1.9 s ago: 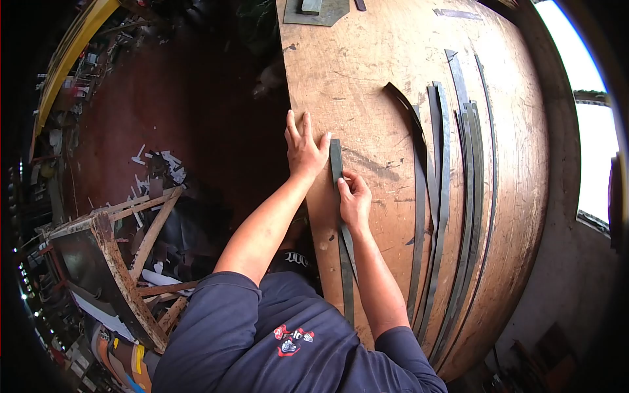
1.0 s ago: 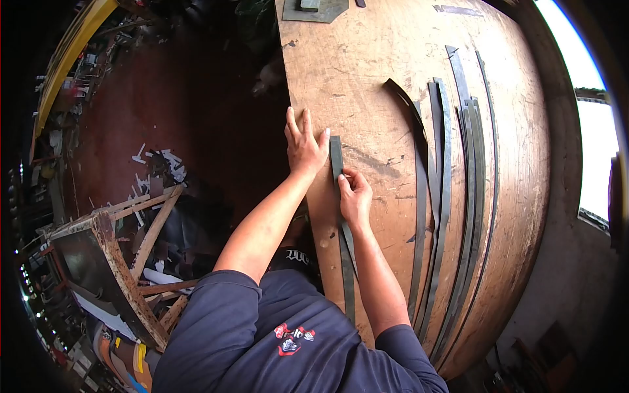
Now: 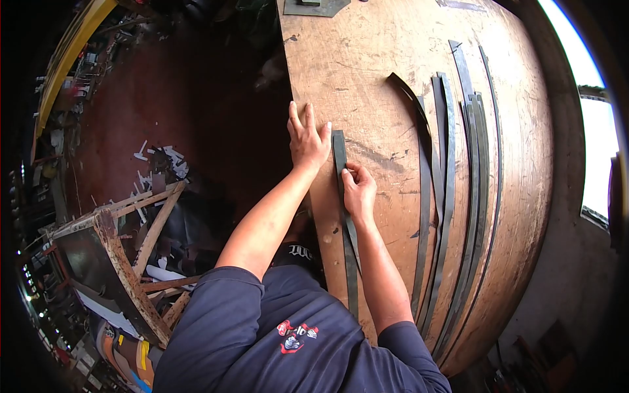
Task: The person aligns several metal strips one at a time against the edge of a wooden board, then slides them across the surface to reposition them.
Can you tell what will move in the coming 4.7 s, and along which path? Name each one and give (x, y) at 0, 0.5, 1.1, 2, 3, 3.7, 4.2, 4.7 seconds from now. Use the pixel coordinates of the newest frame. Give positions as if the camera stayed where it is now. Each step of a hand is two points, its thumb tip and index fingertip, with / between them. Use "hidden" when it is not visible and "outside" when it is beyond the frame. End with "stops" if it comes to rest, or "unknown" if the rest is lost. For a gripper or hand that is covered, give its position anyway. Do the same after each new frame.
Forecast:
long dark green strip: (348, 221) (348, 222) (348, 222) (349, 224) (351, 230) (347, 227) (347, 236) (351, 237)
left hand: (328, 124)/(308, 104) (329, 125)/(308, 105) (331, 125)/(308, 104) (346, 143)/(307, 104) unknown
right hand: (344, 170)/(346, 166) (344, 170)/(346, 169) (345, 170)/(346, 170) (344, 176)/(348, 173) (347, 190)/(349, 185) (347, 189)/(350, 186) (346, 190)/(350, 185) (348, 224)/(357, 206)

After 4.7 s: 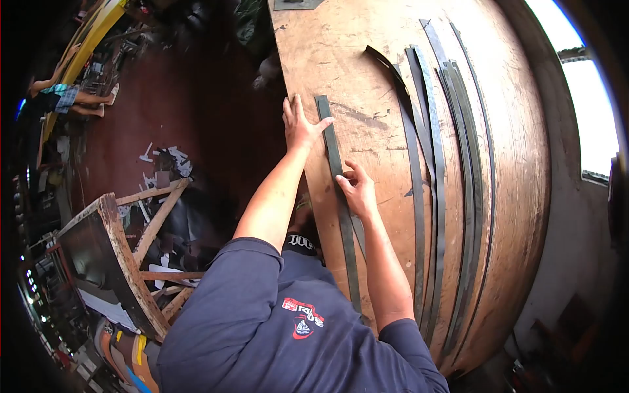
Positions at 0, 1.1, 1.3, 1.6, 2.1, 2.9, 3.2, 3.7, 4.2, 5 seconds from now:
right hand: (338, 178)/(345, 162) (338, 179)/(341, 168) (338, 179)/(341, 168) (338, 179)/(341, 168) (338, 178)/(340, 168) (337, 180)/(343, 167) (343, 206)/(351, 184) (341, 213)/(345, 197) stops

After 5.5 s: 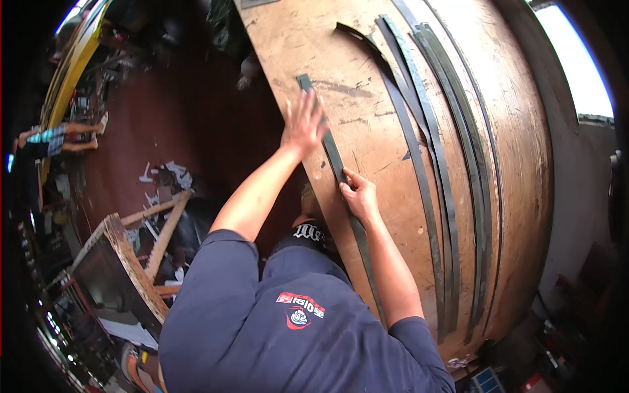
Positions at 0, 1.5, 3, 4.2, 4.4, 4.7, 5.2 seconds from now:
long dark green strip: (338, 171) (348, 196) (346, 194) (346, 194) (352, 204) (349, 200) (355, 216)
right hand: (342, 184)/(345, 170) (355, 214)/(354, 202) (352, 213)/(352, 203) (353, 213)/(354, 203) (354, 214)/(355, 202) (355, 214)/(355, 203) (359, 232)/(365, 210)

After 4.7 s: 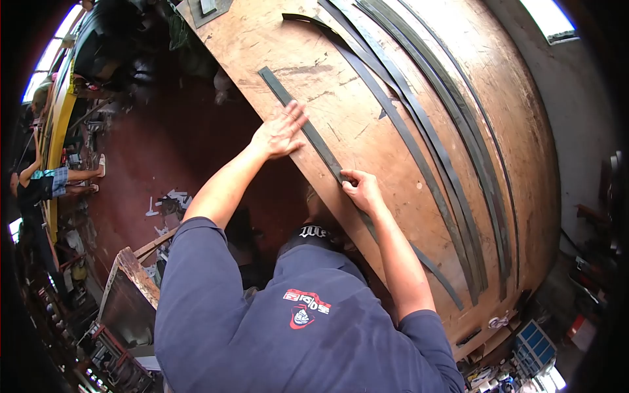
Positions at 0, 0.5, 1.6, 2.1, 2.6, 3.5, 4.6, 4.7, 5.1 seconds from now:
long dark green strip: (336, 171) (347, 186) (346, 185) (346, 185) (346, 185) (350, 190) (357, 201) stops
left hand: (304, 146)/(307, 114) (329, 149)/(312, 127) unknown
right hand: (345, 183)/(343, 172) (355, 200)/(355, 177) (357, 210)/(354, 195) (357, 210)/(354, 195) (357, 209)/(354, 194) (359, 210)/(357, 195) (373, 233)/(368, 216) stops

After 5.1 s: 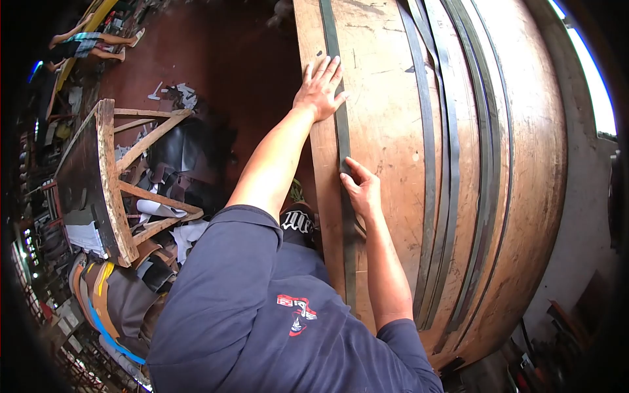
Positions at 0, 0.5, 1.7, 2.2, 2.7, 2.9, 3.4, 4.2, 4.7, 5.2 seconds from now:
long dark green strip: (343, 132) (343, 131) (343, 135) (344, 135) (344, 135) (344, 146) (344, 162) stops
right hand: (341, 176)/(345, 160) (341, 175)/(346, 160) (340, 174)/(346, 159) (343, 172)/(347, 159) (343, 173)/(348, 160) (340, 181)/(353, 159) (349, 222)/(356, 197) (347, 217)/(351, 201) stops

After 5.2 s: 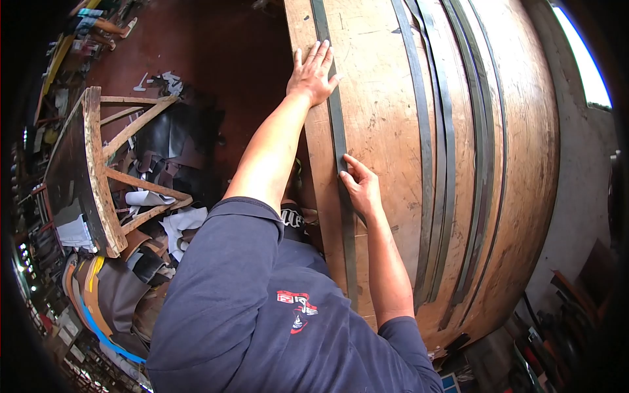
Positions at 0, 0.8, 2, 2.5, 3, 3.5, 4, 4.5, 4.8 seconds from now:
long dark green strip: (336, 118) (336, 115) (341, 155) (340, 145) stops
right hand: (341, 174)/(344, 157) (342, 174)/(347, 158) (351, 213)/(359, 187) (348, 210)/(343, 185) (341, 196)/(343, 177) (344, 190)/(346, 176) stops

